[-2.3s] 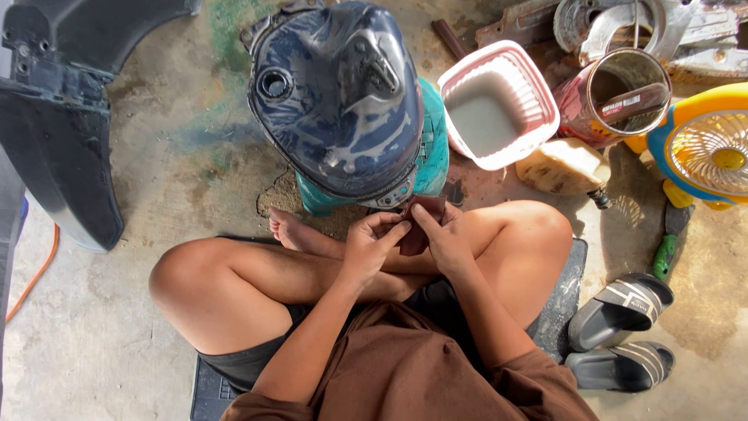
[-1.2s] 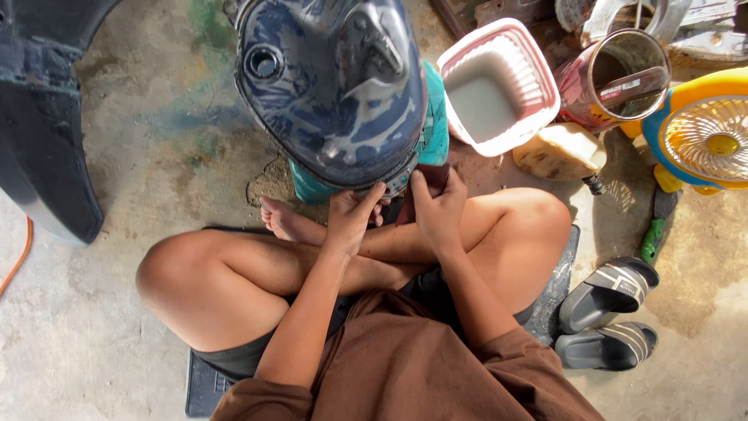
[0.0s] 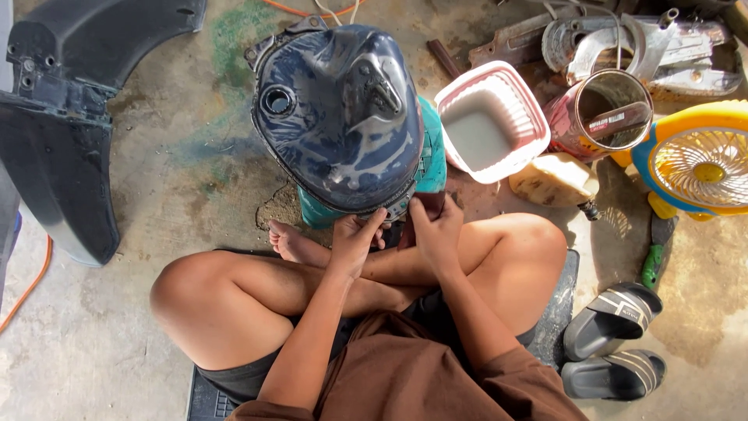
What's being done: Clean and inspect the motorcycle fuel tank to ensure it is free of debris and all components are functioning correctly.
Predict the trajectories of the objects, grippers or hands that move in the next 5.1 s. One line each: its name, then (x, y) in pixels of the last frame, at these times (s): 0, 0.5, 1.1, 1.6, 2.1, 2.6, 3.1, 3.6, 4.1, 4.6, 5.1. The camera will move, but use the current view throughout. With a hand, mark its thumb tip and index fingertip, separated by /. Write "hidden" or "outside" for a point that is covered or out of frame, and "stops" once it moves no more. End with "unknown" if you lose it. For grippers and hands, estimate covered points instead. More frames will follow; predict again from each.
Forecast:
folded brown sandpaper: (424, 212) (422, 216) (426, 205) (424, 213) (422, 216) (423, 213) (427, 206) (426, 210) (454, 199) (434, 210) (428, 203)
right hand: (416, 200)/(420, 209) (417, 202)/(421, 211) (418, 198)/(420, 208) (416, 200)/(421, 212) (418, 202)/(420, 209) (418, 198)/(422, 214) (418, 196)/(423, 212) (420, 198)/(422, 211) (446, 181)/(449, 184) (422, 199)/(427, 202) (409, 197)/(418, 199)

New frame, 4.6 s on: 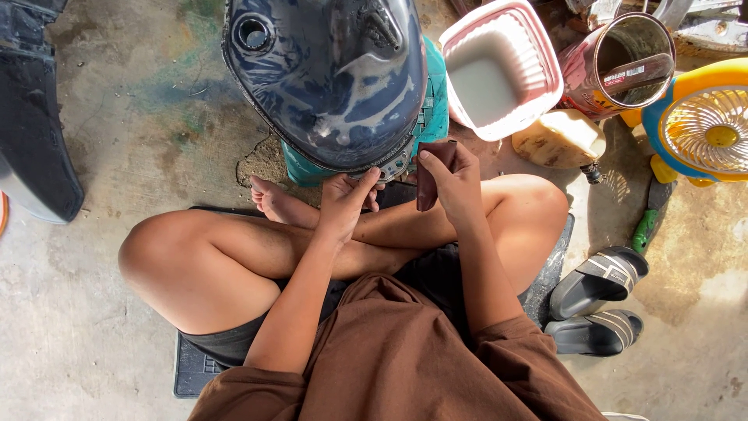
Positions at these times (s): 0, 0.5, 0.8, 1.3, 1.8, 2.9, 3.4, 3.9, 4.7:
folded brown sandpaper: (434, 167) (428, 158) (424, 156) (422, 159) (426, 149) (419, 153) (419, 154) (422, 161) (423, 171)
right hand: (420, 154)/(426, 158) (407, 152)/(417, 154) (408, 147)/(414, 147) (407, 151)/(416, 155) (407, 142)/(416, 151) (402, 154)/(409, 151) (400, 151)/(411, 153) (401, 154)/(413, 158) (410, 164)/(416, 164)

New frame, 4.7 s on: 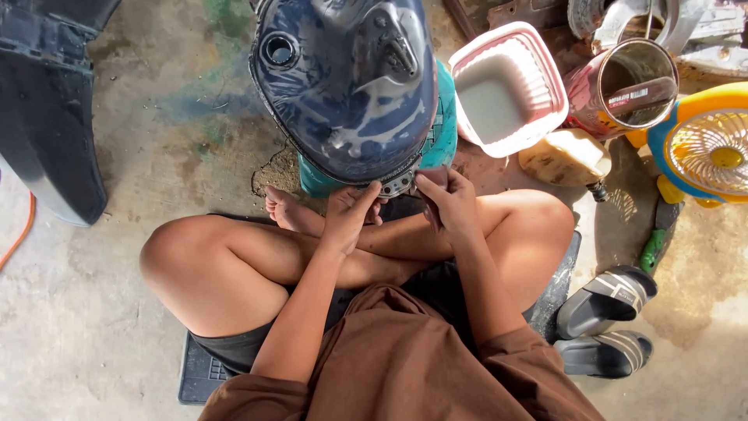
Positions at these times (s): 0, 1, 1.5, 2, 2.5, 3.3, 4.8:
folded brown sandpaper: (431, 186) (409, 195) (406, 196) (393, 213) (404, 208) (412, 195) (407, 205)
right hand: (419, 178)/(425, 180) (395, 198)/(392, 176) (397, 201)/(394, 174) (394, 206)/(389, 185) (397, 204)/(394, 176) (402, 197)/(397, 182) (400, 203)/(392, 186)

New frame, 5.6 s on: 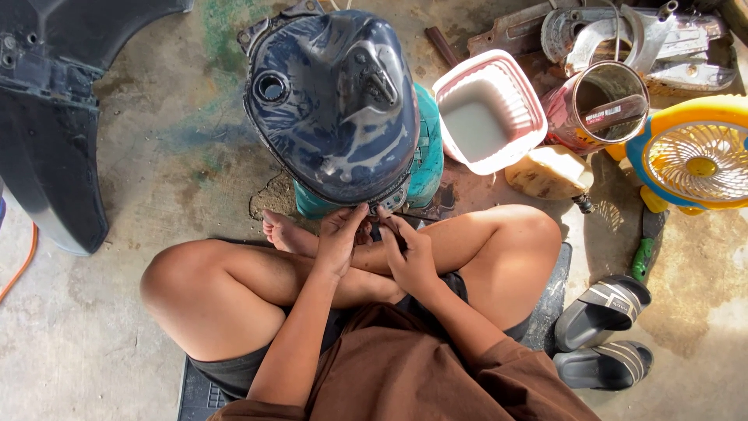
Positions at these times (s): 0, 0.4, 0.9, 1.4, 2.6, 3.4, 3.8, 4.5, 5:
folded brown sandpaper: (392, 229) (406, 217) (421, 215) (410, 223) (418, 210) stops
right hand: (388, 228)/(381, 214) (390, 223)/(387, 208) (413, 215)/(410, 198) (400, 234)/(395, 214) (402, 214)/(392, 215) (401, 216)/(397, 215) (402, 210)/(397, 215) (404, 209)/(395, 216) (415, 205)/(399, 214)

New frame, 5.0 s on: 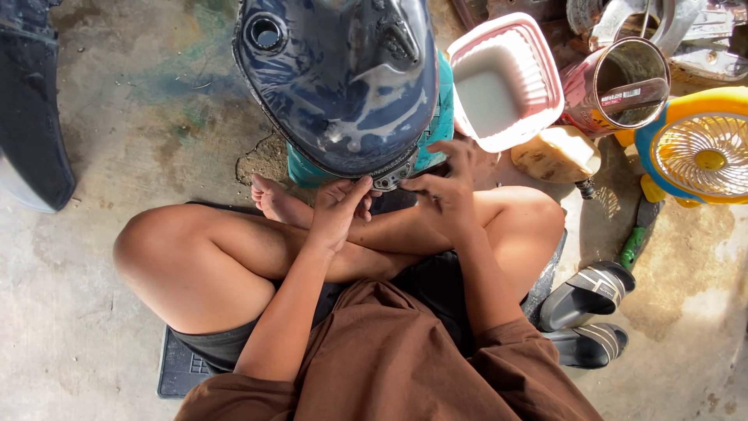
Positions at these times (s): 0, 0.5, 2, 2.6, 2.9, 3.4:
folded brown sandpaper: (425, 188) (428, 188) (422, 189) (420, 191) (408, 189) (413, 188)

